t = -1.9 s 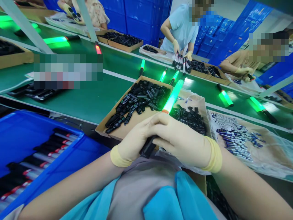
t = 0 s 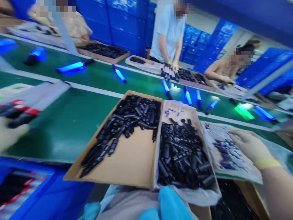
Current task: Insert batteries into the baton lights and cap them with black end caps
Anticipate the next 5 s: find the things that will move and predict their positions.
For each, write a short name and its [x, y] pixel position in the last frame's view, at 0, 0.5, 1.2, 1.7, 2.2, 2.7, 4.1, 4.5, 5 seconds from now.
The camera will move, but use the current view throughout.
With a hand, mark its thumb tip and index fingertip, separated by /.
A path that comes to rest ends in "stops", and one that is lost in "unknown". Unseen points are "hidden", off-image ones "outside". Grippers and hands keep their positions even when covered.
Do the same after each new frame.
baton light with black handle: hidden hidden [199, 157] [190, 152] [189, 149] [196, 152] [194, 148] [191, 164] [111, 141]
blue and silver battery: hidden hidden [232, 194] [198, 199] [185, 185] [205, 189] [196, 179] [157, 172] [107, 163]
right hand: [232, 137]/[229, 135] [215, 149]/[214, 150] [237, 197]/[239, 193] [198, 216]/[201, 210] [225, 157]/[220, 160] [230, 155]/[225, 153] [235, 165]/[231, 165] [207, 191]/[195, 192] [118, 189]/[109, 169]

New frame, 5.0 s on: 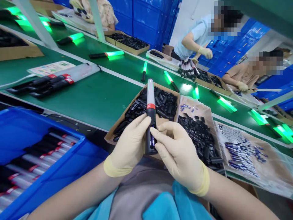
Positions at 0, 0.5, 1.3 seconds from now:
baton light with black handle: [151, 111] [102, 96] [167, 117]
blue and silver battery: [140, 130] [103, 116] hidden
blue and silver battery: [153, 142] [107, 116] hidden
left hand: [155, 118]/[158, 116] [99, 101]/[107, 102] [167, 137]/[172, 127]
right hand: [157, 145]/[149, 130] [138, 130]/[138, 133] [167, 141]/[163, 132]

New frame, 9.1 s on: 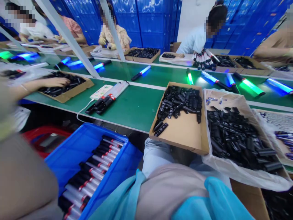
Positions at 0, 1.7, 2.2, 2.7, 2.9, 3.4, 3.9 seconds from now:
baton light with black handle: hidden [155, 101] [176, 105] [215, 112] [241, 117] [237, 122] hidden
blue and silver battery: hidden hidden hidden hidden hidden [264, 155] [254, 152]

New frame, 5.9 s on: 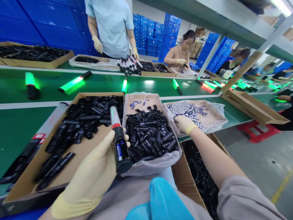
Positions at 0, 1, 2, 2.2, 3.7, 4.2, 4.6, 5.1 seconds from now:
baton light with black handle: [118, 131] [15, 170] outside outside outside outside outside outside
blue and silver battery: [119, 151] [18, 216] outside outside outside outside outside outside
black plastic cap: hidden hidden hidden hidden [50, 177] [50, 177] [56, 181] hidden
left hand: [115, 134]/[122, 130] [17, 170]/[35, 166] outside outside outside outside outside outside
right hand: [175, 123]/[175, 124] outside/[1, 210] [93, 154]/[95, 154] [90, 158]/[88, 158] [81, 165]/[74, 166] [128, 139]/[123, 131] [72, 169]/[74, 171] [124, 141]/[124, 140]

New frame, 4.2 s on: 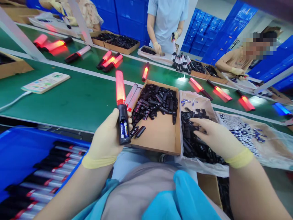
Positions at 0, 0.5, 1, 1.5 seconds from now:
baton light with black handle: [122, 106] [112, 106] [102, 106] [110, 109]
blue and silver battery: [122, 131] [115, 133] [106, 130] [112, 136]
blue and silver battery: [126, 130] [119, 132] [110, 129] [117, 135]
left hand: [119, 109]/[130, 111] [108, 111]/[123, 113] [97, 109]/[109, 109] [106, 113]/[119, 114]
right hand: [193, 129]/[187, 121] [145, 132]/[143, 135] [185, 129]/[183, 127] [139, 134]/[139, 135]

